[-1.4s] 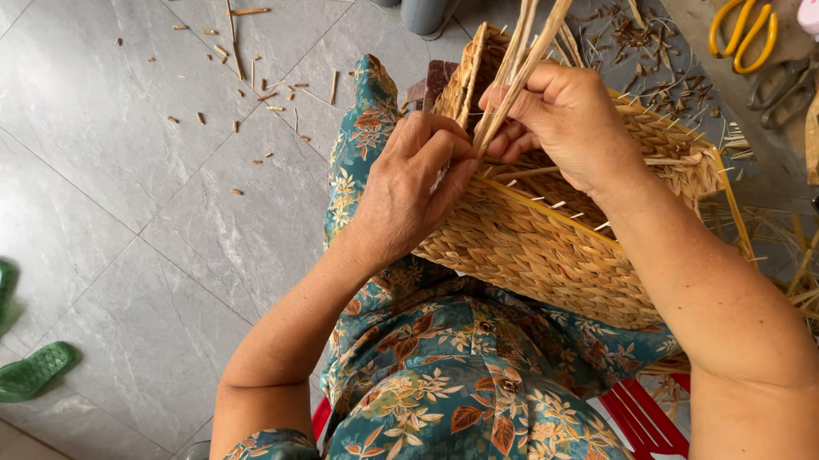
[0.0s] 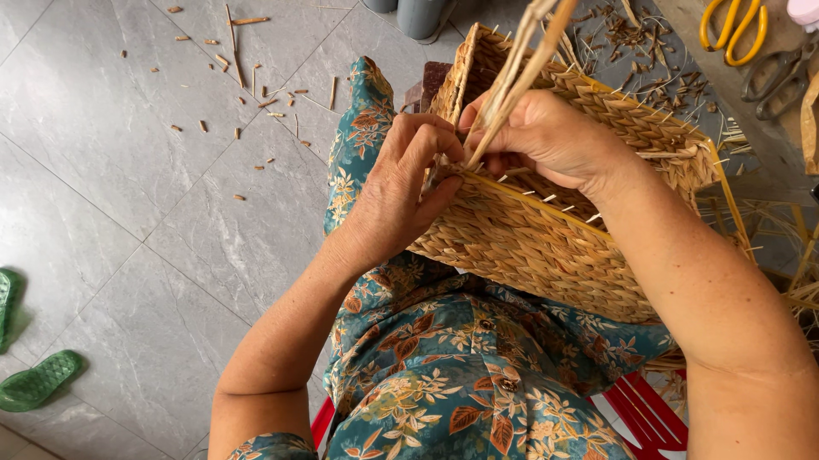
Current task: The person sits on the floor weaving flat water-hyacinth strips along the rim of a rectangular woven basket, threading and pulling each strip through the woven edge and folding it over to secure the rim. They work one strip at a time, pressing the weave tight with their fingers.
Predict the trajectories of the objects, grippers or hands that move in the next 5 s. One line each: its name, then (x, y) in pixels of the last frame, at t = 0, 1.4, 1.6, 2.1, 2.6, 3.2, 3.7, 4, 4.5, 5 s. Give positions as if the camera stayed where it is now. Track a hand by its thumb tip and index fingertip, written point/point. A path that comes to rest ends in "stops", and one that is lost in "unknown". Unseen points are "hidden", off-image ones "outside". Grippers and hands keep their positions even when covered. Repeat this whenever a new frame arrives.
rectangular woven basket: (569, 198) (587, 180) (580, 182) (584, 173) (578, 174) (583, 160) (590, 155) (587, 159) (562, 177) (560, 186)
flat water-hyacinth strip: (518, 83) (466, 94) (457, 96) (468, 87) (607, 328) (681, 212) (642, 14) (598, 17) (550, 41) (534, 44)
left hand: (455, 185)/(455, 155) (453, 147)/(444, 144) (445, 145)/(435, 142) (448, 141)/(438, 136) (447, 142)/(437, 133) (440, 150)/(468, 127) (476, 146)/(468, 130) (467, 136)/(461, 132) (442, 169)/(432, 145) (435, 169)/(426, 129)
right hand: (478, 137)/(464, 126) (443, 180)/(459, 177) (444, 188)/(453, 195) (451, 217)/(458, 188) (579, 374)/(598, 370) (728, 322)/(750, 310) unknown

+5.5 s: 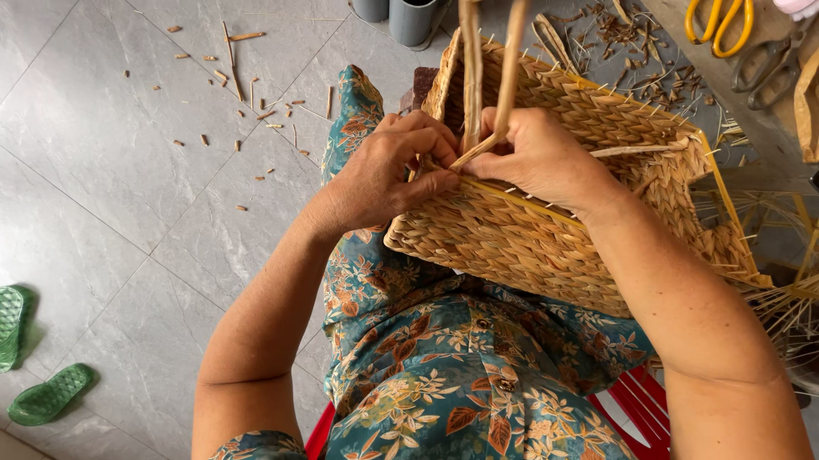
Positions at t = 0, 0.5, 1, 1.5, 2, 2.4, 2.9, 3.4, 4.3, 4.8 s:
rectangular woven basket: (563, 204) (575, 176) (576, 175) (578, 181) (585, 180) (601, 189) stops
flat water-hyacinth strip: (509, 70) (456, 120) (467, 125) (541, 307) (549, 366) (686, 64) (695, 100) (646, 118) (735, 100) (752, 152)
dark metal scissors: (770, 66) (770, 66) (770, 66) (770, 66) (770, 66) (770, 66) (770, 66) (771, 55) (764, 227) (779, 219)
left hand: (455, 186)/(444, 169) (455, 161)/(445, 163) (457, 153)/(447, 158) (463, 145)/(451, 150) (441, 175)/(460, 162) (483, 178)/(495, 132) (600, 140)/(598, 128) (573, 147)/(572, 154) (672, 126)/(669, 138) (697, 177)/(695, 176)
right hand: (470, 169)/(464, 155) (492, 187)/(504, 160) (470, 266)/(483, 270) (452, 267)/(449, 246) (556, 383)/(518, 357) (784, 38)/(748, 34) outside (759, 27)/(792, 17) (715, 241)/(764, 172) (721, 256)/(756, 165)

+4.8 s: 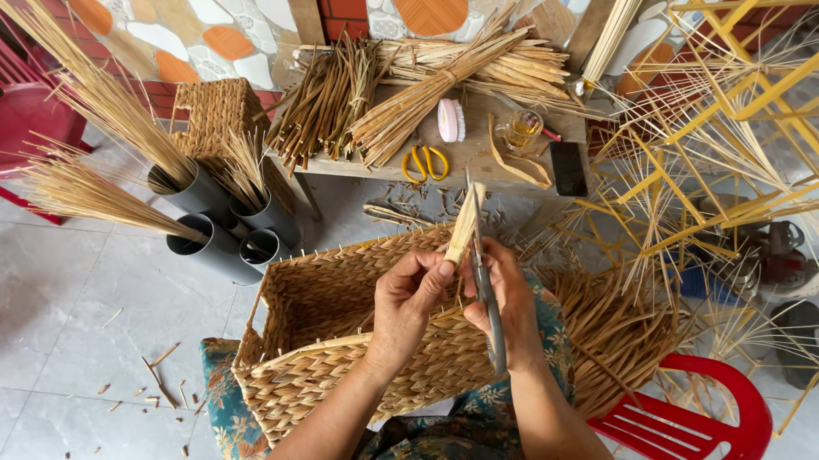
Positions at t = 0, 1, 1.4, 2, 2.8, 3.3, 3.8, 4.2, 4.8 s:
rectangular woven basket: (371, 326) (371, 326) (371, 326) (371, 326) (371, 326) (394, 330) (403, 317) (399, 326) (407, 325)
flat water-hyacinth strip: (461, 236) (480, 326) (403, 390) (397, 382) (446, 344) (253, 285) (313, 232) (328, 223) (309, 246)
dark metal scissors: (482, 268) (532, 242) (490, 191) (469, 169) stops
left hand: (447, 268)/(452, 266) (480, 336)/(481, 327) (503, 438)/(525, 405) (528, 434)/(531, 416) (304, 373)/(293, 350) (321, 346)/(311, 342) (315, 346)/(313, 348) (303, 338)/(301, 343) (303, 349)/(302, 347)
right hand: (472, 311)/(475, 238) (513, 257)/(516, 218) (471, 186)/(486, 162) (447, 161)/(447, 143) (474, 342)/(455, 328) (192, 319)/(194, 324) unknown

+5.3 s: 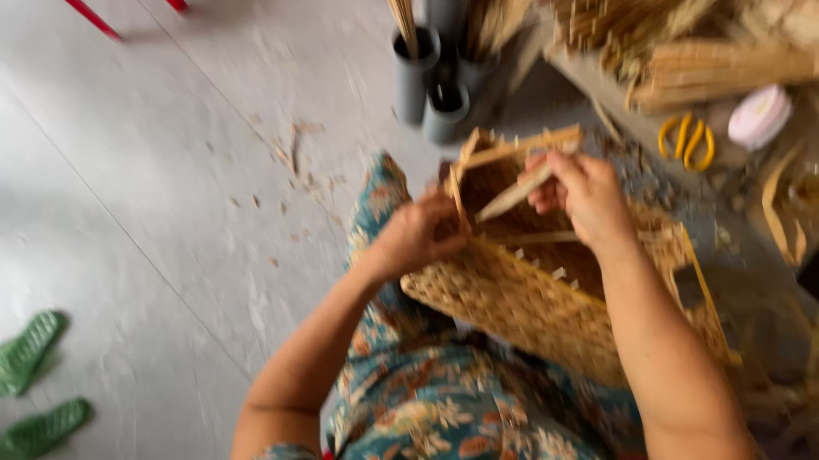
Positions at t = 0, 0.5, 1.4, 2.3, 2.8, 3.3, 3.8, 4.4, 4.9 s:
flat water-hyacinth strip: (531, 144) (514, 169) (493, 197) (497, 386) (576, 402) (568, 163) (559, 175) (539, 181) (521, 175)
left hand: (462, 238)/(460, 225) (463, 255)/(459, 238) (464, 241)/(458, 237) (467, 233)/(454, 234) (464, 251)/(475, 245) (470, 253)/(471, 244) (470, 255)/(468, 242) (459, 258)/(458, 239) (464, 265)/(465, 235)
right hand: (551, 145)/(526, 156) (545, 166)/(524, 184) (494, 245)/(505, 229) (463, 297)/(451, 274) (539, 393)/(514, 374) unknown

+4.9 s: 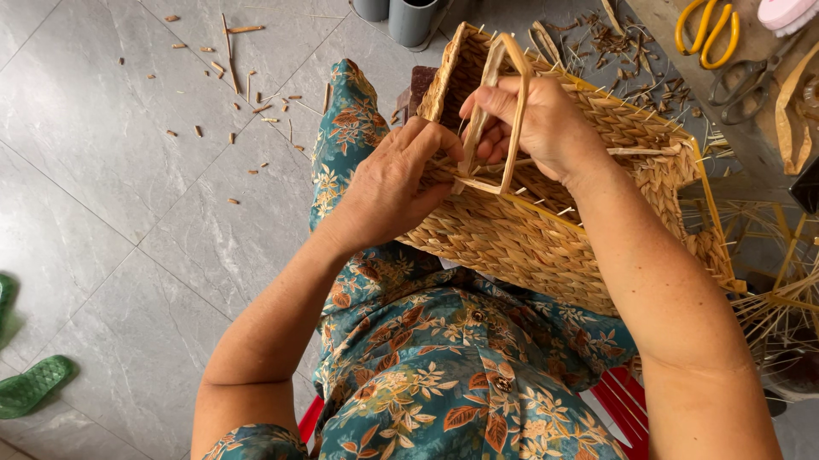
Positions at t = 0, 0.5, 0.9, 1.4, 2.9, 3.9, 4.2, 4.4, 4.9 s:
rectangular woven basket: (557, 198) (565, 175) (565, 181) (565, 181) (559, 180) (564, 196) (565, 195) (566, 174) (570, 174)
flat water-hyacinth strip: (522, 77) (493, 83) (461, 206) (517, 317) (565, 53) (523, 88) (494, 98) (500, 91) (488, 105)
left hand: (452, 194)/(453, 158) (457, 164)/(447, 159) (450, 161)/(440, 158) (451, 158)/(439, 153) (467, 152)/(466, 155) (456, 178)/(457, 161) (458, 187)/(453, 160) (464, 164)/(454, 157) (464, 160)/(441, 165)
right hand: (484, 87)/(468, 114) (494, 189)/(508, 169) (486, 299)/(493, 312) (464, 257)/(463, 236) unknown

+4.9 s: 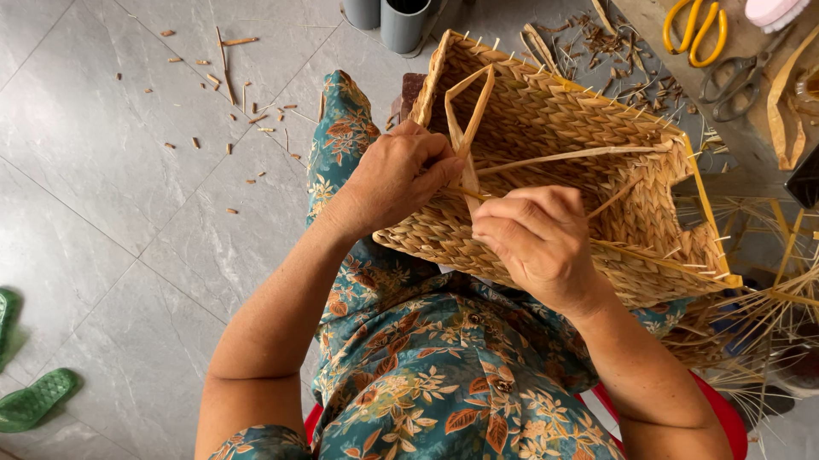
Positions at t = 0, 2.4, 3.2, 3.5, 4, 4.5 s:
flat water-hyacinth strip: (480, 109) (567, 72) (535, 109) (503, 101) (493, 121) (475, 174)
left hand: (459, 163)/(437, 168) (466, 174)/(467, 167) (458, 191)/(455, 167) (456, 191)/(457, 164) (460, 182)/(457, 173) (453, 180)/(450, 173)
right hand: (477, 233)/(482, 230) (607, 26)/(581, 44) (553, 78)/(532, 88) (512, 66)/(494, 86) (496, 193)/(508, 175) (486, 309)/(485, 303)

